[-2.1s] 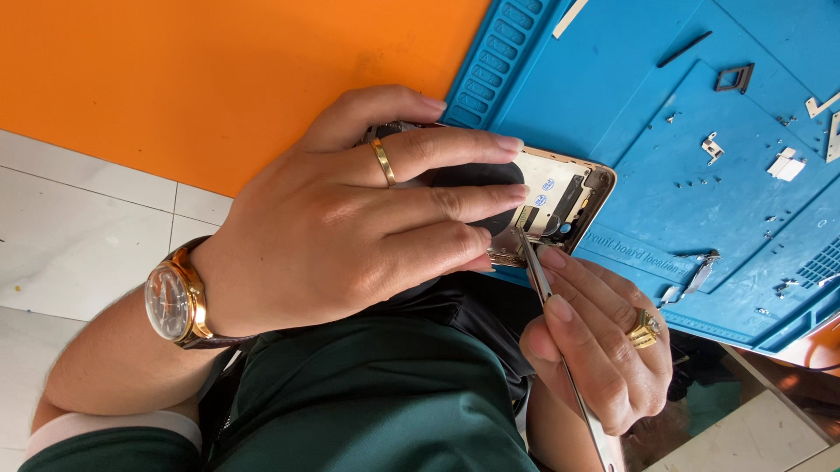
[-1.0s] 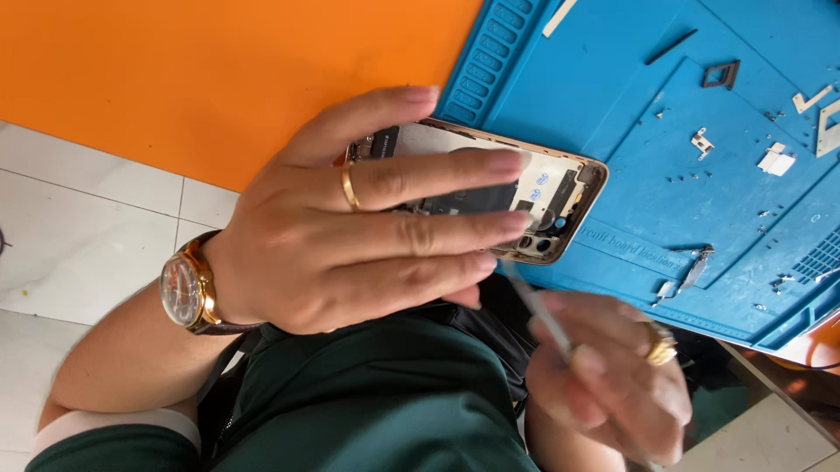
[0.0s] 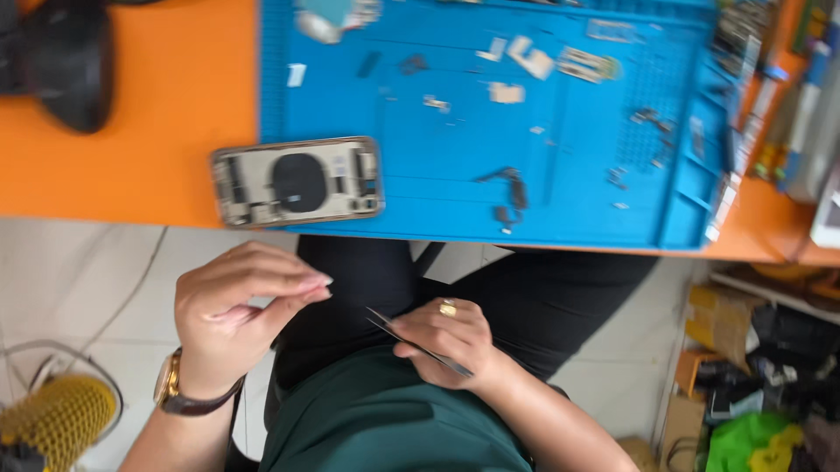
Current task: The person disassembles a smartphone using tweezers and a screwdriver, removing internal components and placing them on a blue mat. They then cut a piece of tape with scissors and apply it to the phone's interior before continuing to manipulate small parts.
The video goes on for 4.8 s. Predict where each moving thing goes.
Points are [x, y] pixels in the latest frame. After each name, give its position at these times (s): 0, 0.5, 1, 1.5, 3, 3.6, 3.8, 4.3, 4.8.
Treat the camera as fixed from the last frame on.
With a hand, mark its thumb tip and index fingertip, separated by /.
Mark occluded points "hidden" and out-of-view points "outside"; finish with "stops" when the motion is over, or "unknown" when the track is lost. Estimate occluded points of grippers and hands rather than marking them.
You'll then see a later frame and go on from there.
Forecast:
gold smartphone housing: [298, 182] [298, 182] [298, 182] [298, 182] [282, 162] [273, 161] stops
metal tweezers: [423, 347] [534, 251] [560, 237] [501, 282] [539, 221] [581, 231] [581, 247] [574, 281] [582, 346]
black flex cable with metal bracket: [516, 193] [516, 193] [516, 193] [516, 193] [513, 190] [510, 224] [499, 252] [477, 279] [471, 313]
left hand: [331, 303]/[321, 294] [427, 338]/[431, 330] [429, 296]/[426, 290] [425, 317]/[423, 301] [311, 218]/[274, 141] [424, 245]/[418, 193] [479, 292]/[481, 217] [484, 293]/[489, 271] [463, 299]/[474, 298]
right hand: [398, 355]/[398, 334] [546, 246]/[528, 247] [582, 237]/[567, 231] [491, 282]/[484, 305] [513, 200]/[526, 194] [514, 229]/[530, 229] [505, 263]/[522, 261] [497, 290]/[519, 288] [493, 316]/[509, 307]

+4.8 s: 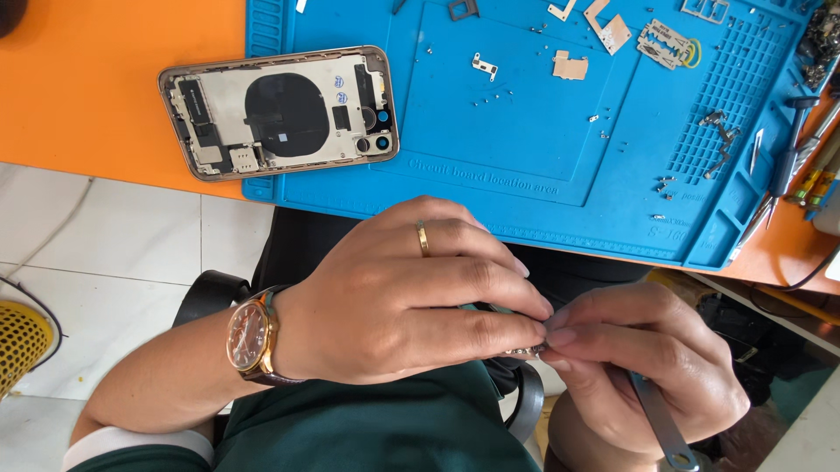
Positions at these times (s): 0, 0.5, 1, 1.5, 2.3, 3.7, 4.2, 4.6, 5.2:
metal tweezers: [652, 406] [614, 398] [597, 375] [577, 361] [574, 369] [599, 355] [593, 340] [594, 337] [580, 323]
black flex cable with metal bracket: [525, 349] hidden hidden hidden [524, 356] [508, 334] [497, 326] [487, 319] [482, 317]
left hand: [528, 342]/[539, 339] [521, 340]/[533, 319] [519, 335]/[533, 317] [520, 333]/[546, 302] [510, 363]/[540, 338] [491, 358]/[526, 355] [497, 347]/[520, 339] [496, 342]/[518, 337] [504, 342]/[509, 337]
right hand: [542, 347]/[562, 339] [532, 343]/[553, 337] [534, 339]/[552, 333] [529, 335]/[542, 335] [538, 365]/[541, 357] [537, 353]/[543, 352] [529, 335]/[540, 338] [532, 347]/[537, 339] [533, 334]/[537, 339]

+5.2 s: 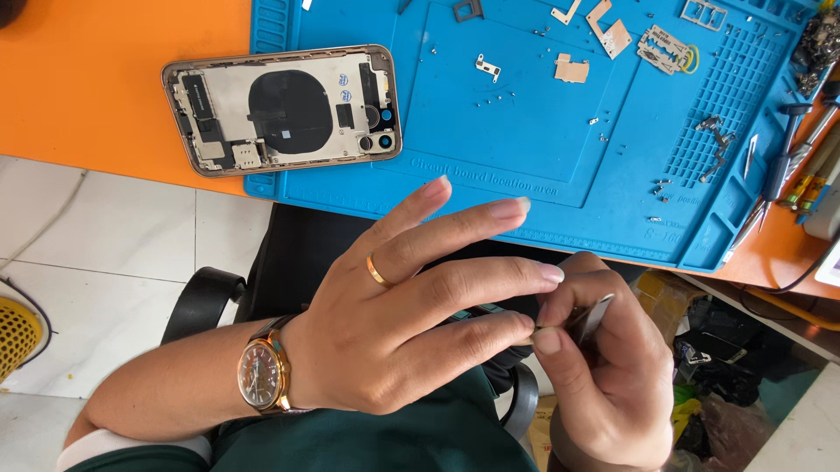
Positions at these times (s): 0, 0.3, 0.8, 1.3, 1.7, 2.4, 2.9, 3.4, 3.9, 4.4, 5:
metal tweezers: [592, 321] [600, 316] [603, 322] [606, 301] [637, 259] [648, 260] [575, 217] [564, 309] [642, 276] [709, 248] [703, 232]
black flex cable with metal bracket: [496, 315] [495, 310] [502, 319] [510, 328] [517, 336] [510, 329] [469, 301] [465, 270] [453, 231] stops
left hand: [521, 340]/[524, 335] [518, 339]/[525, 343] [527, 349]/[512, 344] [518, 327]/[525, 325] [512, 351]/[518, 338] [509, 340]/[514, 327] [470, 314]/[474, 298] [456, 290]/[463, 268] [449, 244]/[450, 236] [449, 247]/[447, 239] [459, 247]/[460, 234]
right hand: [545, 332]/[548, 337] [553, 341]/[552, 333] [545, 342]/[550, 332] [557, 332]/[553, 323] [607, 315]/[602, 304] [593, 286]/[594, 290] [548, 220]/[550, 216] [537, 282]/[517, 277] [740, 295]/[683, 275] [668, 208]/[681, 206] [675, 214]/[670, 213]

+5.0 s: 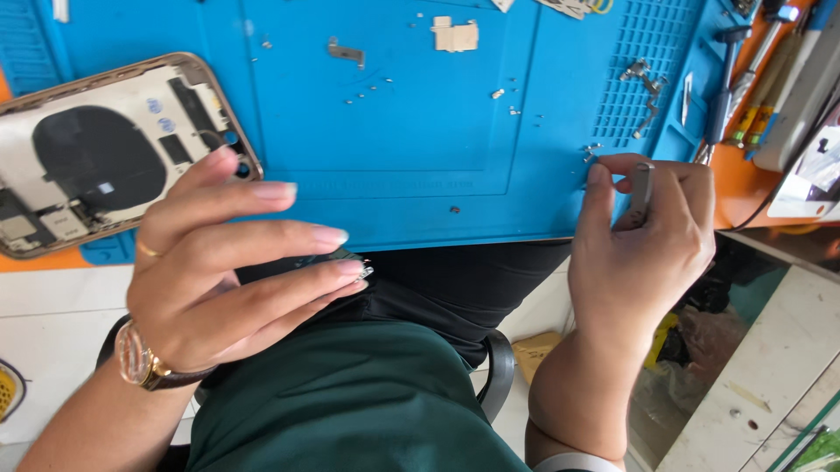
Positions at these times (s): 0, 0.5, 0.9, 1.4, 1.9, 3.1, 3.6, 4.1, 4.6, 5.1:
metal tweezers: [638, 197] [493, 185] [515, 185] hidden hidden hidden hidden hidden hidden hidden
black flex cable with metal bracket: [348, 264] [347, 267] [329, 268] [333, 270] [355, 270] [318, 269] [327, 276] [336, 283] [346, 290] [301, 266]
tiny gold switch button: [425, 160] [425, 160] [425, 160] [425, 160] [425, 160] [428, 160] [431, 157] [431, 159] [431, 158] [413, 192]
left hand: [359, 279]/[354, 267] [355, 283]/[357, 268] [347, 289]/[349, 273] [337, 286]/[332, 265] [350, 285]/[342, 268] [356, 299]/[347, 285] [350, 302]/[343, 285] [355, 302]/[342, 283] [349, 303]/[341, 286] [343, 297]/[339, 283]
right hand: [609, 178]/[602, 179] [481, 164]/[476, 168] [468, 156]/[465, 161] [780, 174]/[759, 178] [790, 103]/[802, 92] [473, 181]/[438, 173] [463, 179]/[441, 170] [449, 180]/[442, 171] [447, 167]/[440, 168] [433, 190]/[428, 198]

